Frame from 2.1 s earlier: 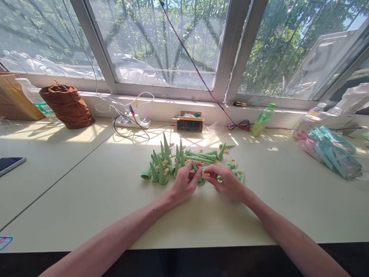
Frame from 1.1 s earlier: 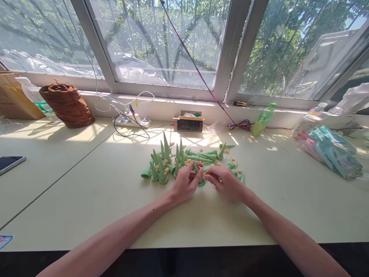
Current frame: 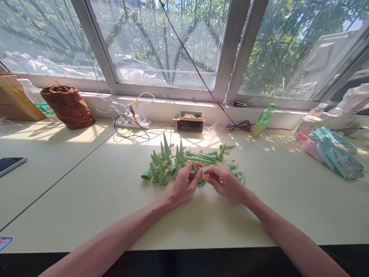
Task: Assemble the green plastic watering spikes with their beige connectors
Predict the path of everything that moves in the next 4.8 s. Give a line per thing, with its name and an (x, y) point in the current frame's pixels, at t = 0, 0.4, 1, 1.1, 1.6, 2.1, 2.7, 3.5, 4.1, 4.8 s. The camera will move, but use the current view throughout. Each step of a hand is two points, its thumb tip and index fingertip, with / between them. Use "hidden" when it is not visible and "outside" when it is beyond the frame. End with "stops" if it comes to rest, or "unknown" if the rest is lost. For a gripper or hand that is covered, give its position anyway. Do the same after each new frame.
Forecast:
left hand: (203, 171)/(202, 170) (203, 172)/(202, 171) (203, 170)/(202, 170) (202, 170)/(202, 170) (202, 173)/(202, 172) (203, 171)/(203, 170) (202, 167)/(202, 169) (203, 175)/(207, 169) (204, 177)/(209, 169) (205, 179)/(207, 168)
right hand: (205, 178)/(204, 177) (206, 176)/(210, 184) (205, 179)/(206, 180) (205, 178)/(206, 181) (205, 177)/(216, 185) (205, 177)/(210, 183) (206, 176)/(209, 181) (207, 174)/(211, 182) (208, 175)/(212, 182) (210, 172)/(216, 181)

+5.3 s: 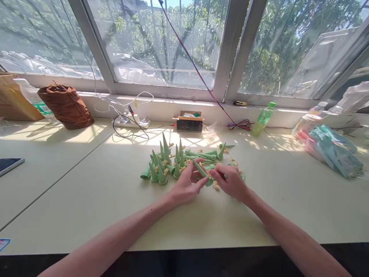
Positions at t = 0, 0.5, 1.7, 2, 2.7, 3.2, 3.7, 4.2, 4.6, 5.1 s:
green plastic watering spike: (204, 174) (202, 175) (202, 173) (201, 173) (198, 173) (197, 173) (197, 173) (201, 178) (165, 128) (162, 130)
small beige connector: (210, 176) (207, 181) (205, 183) (204, 183) (204, 177) (204, 178) (203, 179) hidden hidden hidden
left hand: (210, 177)/(206, 162) (205, 168)/(206, 161) (207, 172)/(207, 161) (207, 172)/(207, 161) (205, 168)/(201, 163) (203, 168)/(199, 165) (201, 172)/(199, 168) (203, 176)/(203, 173) (165, 119)/(162, 123) (166, 121)/(163, 125)
right hand: (211, 171)/(220, 181) (202, 185)/(208, 181) (203, 185)/(206, 188) (203, 185)/(206, 189) (204, 179)/(210, 185) (204, 179)/(212, 186) (204, 181)/(215, 188) (217, 162)/(220, 176) (215, 160)/(217, 172) (214, 161)/(221, 174)

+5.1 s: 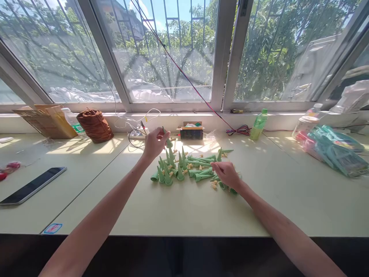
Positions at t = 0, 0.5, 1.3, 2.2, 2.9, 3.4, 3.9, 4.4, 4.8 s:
green plastic watering spike: (204, 177) (204, 177) (204, 177) (207, 176) (208, 169) (210, 171) (207, 169) (204, 172) (205, 174)
small beige connector: hidden hidden hidden hidden hidden hidden (218, 167) (213, 161) (210, 164)
left hand: (170, 132)/(168, 136) (170, 134)/(167, 139) (191, 146)/(191, 148) (206, 178)/(205, 177) (206, 173)/(205, 173) (212, 176)/(209, 175) (213, 173)/(207, 175) (205, 164)/(204, 172) (207, 165)/(200, 174)
right hand: (213, 164)/(220, 175) (212, 164)/(217, 176) (216, 160)/(223, 171) (218, 162)/(218, 165) (220, 167)/(220, 167) (218, 169)/(218, 166) (217, 168)/(217, 167) (215, 163)/(212, 162) (212, 165)/(209, 166)

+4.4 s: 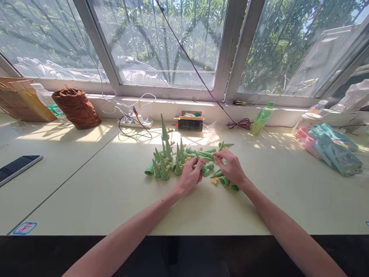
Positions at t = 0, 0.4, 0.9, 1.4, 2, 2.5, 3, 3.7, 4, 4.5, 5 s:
small beige connector: (213, 155) (210, 159) (208, 162) (207, 164) (208, 164) (208, 166) (208, 166) (205, 164) (205, 166) (208, 165) (210, 160)
left hand: (205, 158)/(204, 167) (208, 160)/(199, 168) (206, 158)/(198, 167) (206, 158)/(200, 166) (205, 157)/(201, 165) (205, 157)/(201, 165) (204, 157)/(200, 165) (201, 157)/(199, 162) (202, 158)/(200, 163) (201, 160)/(207, 165) (199, 153)/(200, 159)
right hand: (215, 157)/(212, 156) (213, 159)/(209, 161) (212, 161)/(209, 163) (209, 163)/(208, 165) (210, 163)/(209, 165) (210, 162)/(209, 164) (210, 162)/(210, 165) (208, 164)/(206, 164) (207, 165)/(209, 169) (209, 163)/(213, 172) (213, 160)/(212, 164)

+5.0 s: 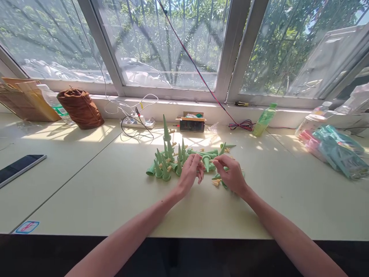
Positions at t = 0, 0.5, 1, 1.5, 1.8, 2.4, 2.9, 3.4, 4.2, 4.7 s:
green plastic watering spike: (206, 163) (207, 172) (208, 173) (208, 170) (209, 159) (208, 165) (207, 157) (208, 160) (209, 163) (212, 169)
left hand: (201, 154)/(202, 161) (208, 160)/(205, 165) (210, 165)/(206, 164) (209, 165)/(208, 164) (204, 158)/(202, 158) (206, 157)/(209, 174) (211, 164)/(211, 163) (209, 165)/(212, 161) (208, 159)/(212, 175) (211, 162)/(209, 173)
right hand: (215, 161)/(214, 165) (212, 163)/(213, 169) (212, 163)/(217, 172) (213, 162)/(218, 173) (217, 159)/(218, 166) (216, 161)/(214, 166) (214, 161)/(216, 169) (214, 161)/(218, 170) (215, 161)/(215, 167) (215, 161)/(219, 170)

